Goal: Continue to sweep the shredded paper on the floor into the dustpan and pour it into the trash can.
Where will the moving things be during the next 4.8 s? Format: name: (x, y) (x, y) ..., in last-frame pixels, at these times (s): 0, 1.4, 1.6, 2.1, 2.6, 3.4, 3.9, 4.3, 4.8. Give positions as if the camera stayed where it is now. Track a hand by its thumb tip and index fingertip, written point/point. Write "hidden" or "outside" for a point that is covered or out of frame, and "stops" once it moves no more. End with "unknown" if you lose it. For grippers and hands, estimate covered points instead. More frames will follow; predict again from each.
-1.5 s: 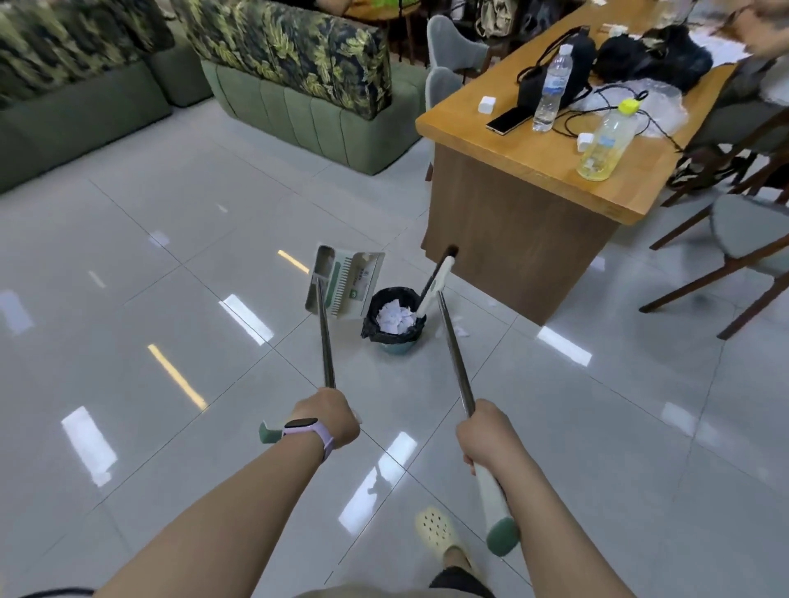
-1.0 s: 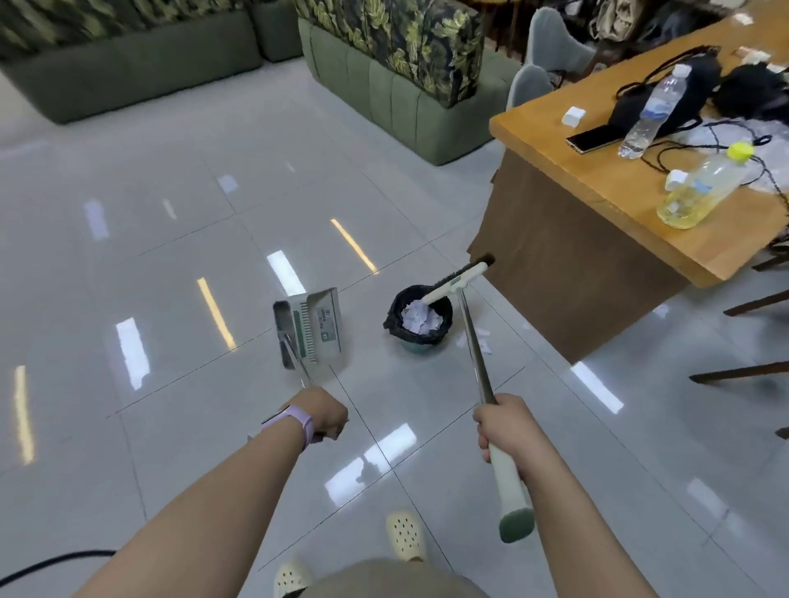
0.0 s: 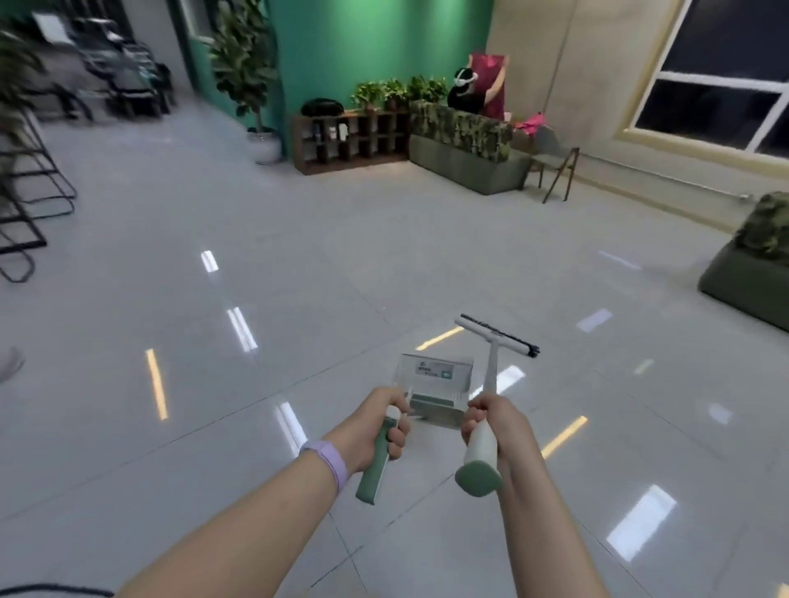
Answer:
long-handled white and green dustpan: (432, 391) outside outside outside outside outside (80, 7) (99, 19) (99, 23)
broom with white and green handle: (492, 370) outside outside outside outside (79, 6) (80, 11) (100, 23) (100, 27)
left hand: (410, 415)/(406, 418) outside outside outside (54, 10)/(52, 12) (77, 13)/(77, 17) (85, 20)/(84, 21) (100, 30)/(99, 31) (103, 32)/(103, 34)
right hand: (468, 413)/(475, 407) outside outside outside (52, 11)/(52, 15) (77, 16)/(78, 18) (83, 19)/(85, 22) (99, 29)/(100, 32) (101, 32)/(103, 35)

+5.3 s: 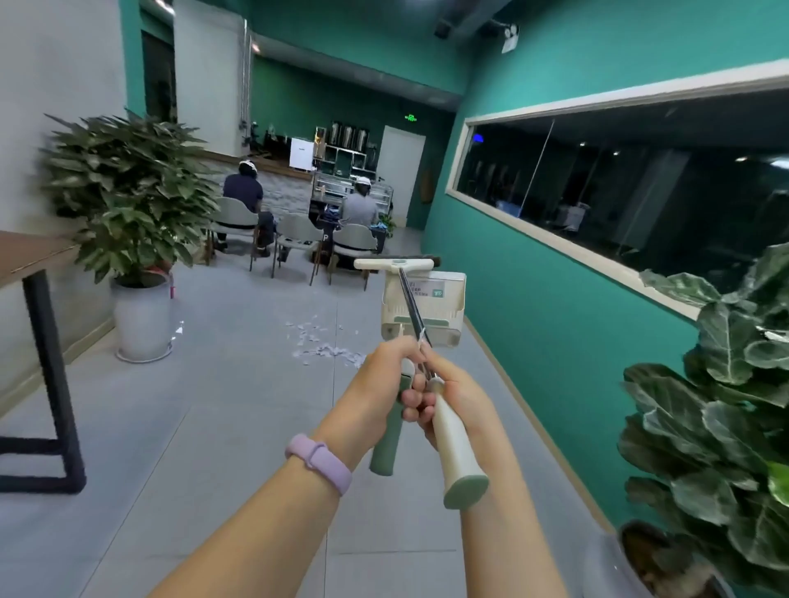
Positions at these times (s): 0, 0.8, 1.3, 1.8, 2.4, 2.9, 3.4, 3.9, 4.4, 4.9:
long-handled white and green dustpan: (429, 308) (384, 232) (390, 230) (412, 237) (376, 249) (351, 256) (337, 266) (328, 270) (324, 267) (328, 261)
broom with white and green handle: (414, 314) (377, 234) (387, 231) (408, 239) (396, 249) (387, 274) (362, 271) (356, 262) (340, 265) (353, 268)
shredded white paper scraps: (323, 346) (323, 346) (323, 346) (323, 346) (323, 346) (323, 346) (350, 259) (346, 252) (343, 252) (343, 266)
left hand: (425, 364)/(424, 377) (380, 245)/(380, 246) (393, 239)/(393, 241) (411, 242)/(412, 242) (376, 247)/(377, 251) (355, 260)/(355, 261) (336, 267)/(337, 268) (328, 270)/(328, 274) (322, 266)/(322, 271) (328, 261)/(329, 262)
right hand: (413, 344)/(414, 377) (377, 240)/(378, 247) (390, 237)/(390, 241) (408, 243)/(407, 246) (399, 251)/(398, 254) (379, 278)/(379, 274) (360, 274)/(362, 270) (357, 268)/(359, 265) (349, 268)/(351, 267) (363, 267)/(364, 268)

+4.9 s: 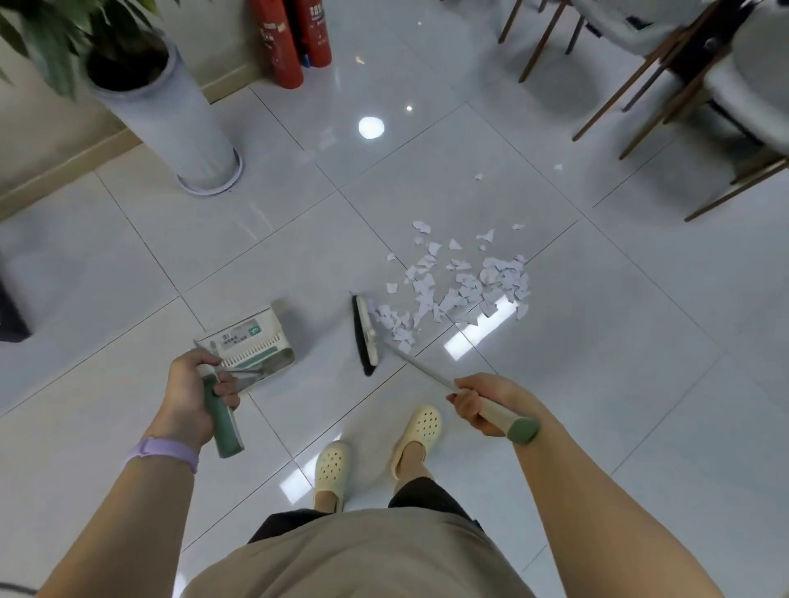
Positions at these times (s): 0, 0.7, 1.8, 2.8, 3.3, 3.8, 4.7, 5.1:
long-handled white and green dustpan: (247, 349) (357, 218) (378, 60) outside outside outside outside outside
broom with white and green handle: (417, 365) (476, 279) (480, 120) (526, 22) outside outside outside outside
shredded white paper scraps: (454, 290) (521, 225) (499, 247) stops
left hand: (221, 362)/(237, 358) (299, 240)/(317, 248) (344, 52)/(347, 66) outside outside outside outside outside
right hand: (455, 386)/(451, 399) (489, 320)/(487, 328) (490, 153)/(483, 155) (517, 32)/(519, 29) outside outside outside outside

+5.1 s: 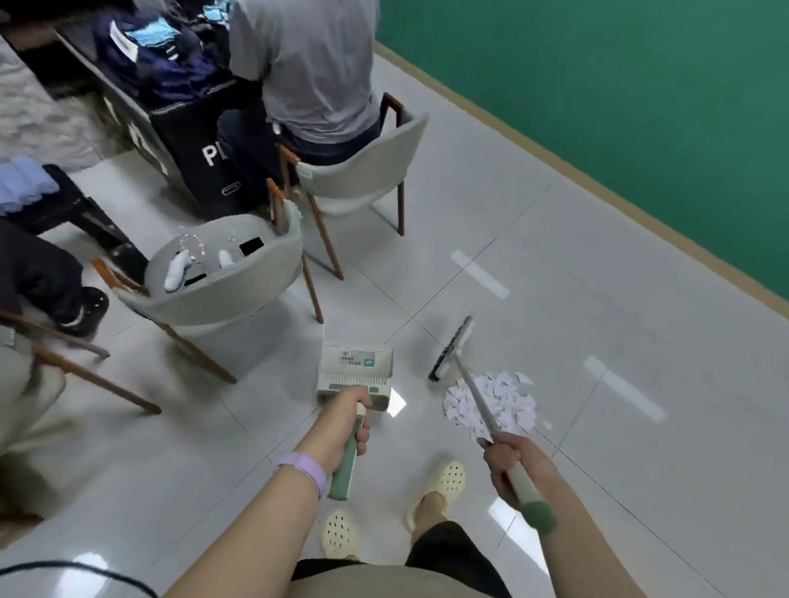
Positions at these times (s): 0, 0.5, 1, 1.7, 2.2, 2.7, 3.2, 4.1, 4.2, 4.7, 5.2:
long-handled white and green dustpan: (355, 375) (417, 422) (490, 478) (539, 463) (522, 434) (515, 442) (514, 455) (561, 490) (560, 492) (560, 509) (546, 546)
broom with white and green handle: (475, 395) (499, 481) (599, 484) (678, 451) (585, 447) (585, 473) (628, 523) (608, 550) (599, 573) (657, 586) outside
shredded white paper scraps: (493, 404) (493, 404) (493, 404) (493, 404) (493, 404) (480, 432) (474, 449) (480, 471) (475, 478) (475, 483) (453, 487)
left hand: (367, 405)/(373, 403) (427, 455)/(425, 449) (480, 512)/(479, 512) (525, 459)/(521, 463) (511, 433)/(504, 439) (510, 436)/(497, 445) (504, 446)/(490, 453) (535, 496)/(539, 492) (535, 491)/(536, 490) (512, 510)/(509, 513) (449, 574)/(446, 562)
right hand: (490, 438)/(485, 443) (534, 524)/(522, 527) (640, 548)/(629, 551) (677, 494)/(684, 506) (600, 504)/(595, 517) (650, 551)/(650, 563) outside outside outside outside outside

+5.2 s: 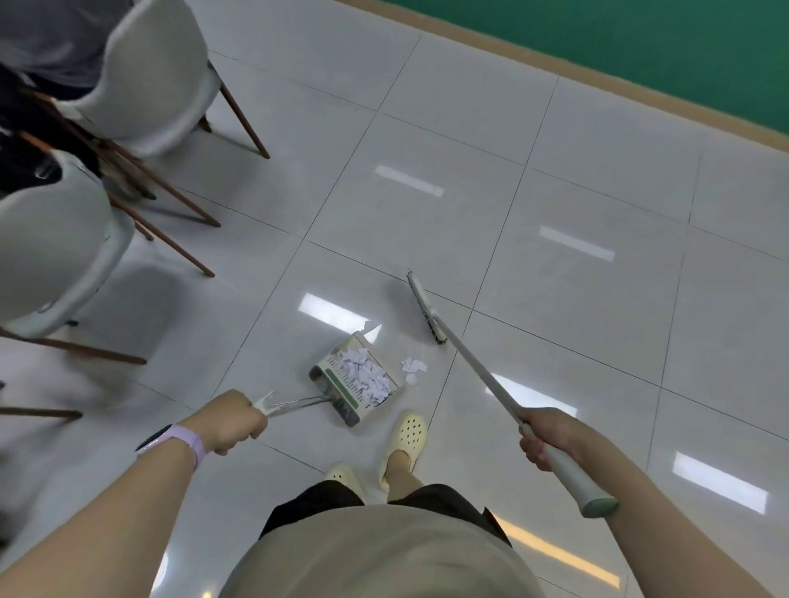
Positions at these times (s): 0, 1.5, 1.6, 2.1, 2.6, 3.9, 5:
long-handled white and green dustpan: (355, 380) (248, 483) (234, 497) (203, 498) (216, 509) (387, 415) (414, 376)
broom with white and green handle: (481, 372) (366, 449) (346, 444) (267, 411) (297, 466) (539, 412) (625, 376)
shredded white paper scraps: (365, 374) (270, 455) (255, 468) (229, 464) (241, 470) (377, 371) (401, 354)
left hand: (250, 436)/(244, 428) (178, 596)/(171, 589) outside (178, 531)/(177, 528) (185, 532)/(193, 529) (300, 527)/(294, 520) (359, 409)/(353, 407)
right hand: (517, 414)/(529, 432) (426, 482)/(442, 511) (406, 475)/(419, 502) (298, 433)/(310, 434) (347, 463)/(371, 465) (617, 462)/(652, 486) (660, 428)/(680, 453)

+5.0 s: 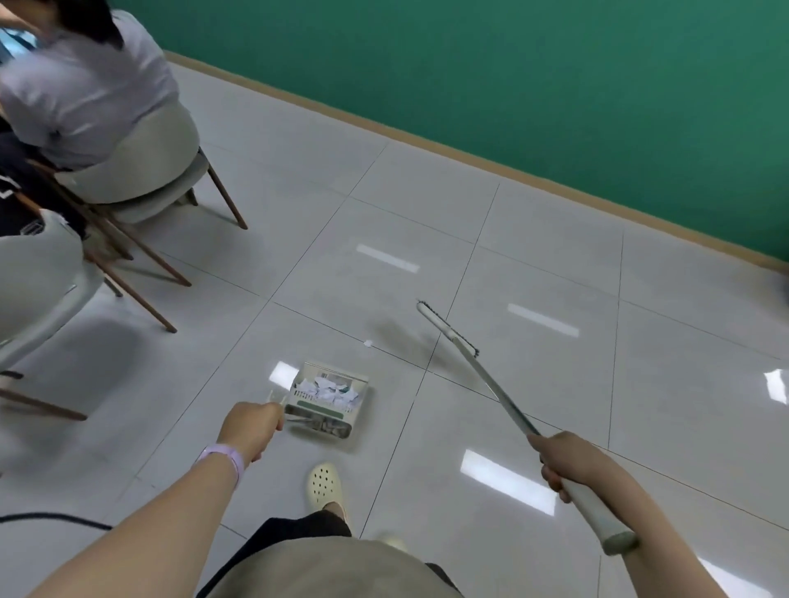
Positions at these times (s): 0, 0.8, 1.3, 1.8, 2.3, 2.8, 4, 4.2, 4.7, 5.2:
long-handled white and green dustpan: (327, 401) (293, 350) (287, 350) (307, 355) (330, 365) (456, 354) outside outside outside outside
broom with white and green handle: (503, 397) (391, 364) (399, 360) (366, 382) (432, 383) (567, 391) outside outside outside outside
shredded white paper scraps: (329, 391) (292, 343) (287, 341) (311, 349) (331, 357) (460, 345) outside outside outside outside
left hand: (271, 430)/(264, 427) (285, 360)/(283, 361) (280, 360)/(275, 358) (287, 360)/(288, 363) (334, 398)/(329, 404) (468, 387)/(467, 384) outside outside outside outside
right hand: (532, 442)/(547, 463) (420, 400)/(427, 410) (432, 397)/(448, 409) (383, 431)/(386, 440) (471, 426)/(486, 429) (582, 442)/(592, 453) outside outside outside outside

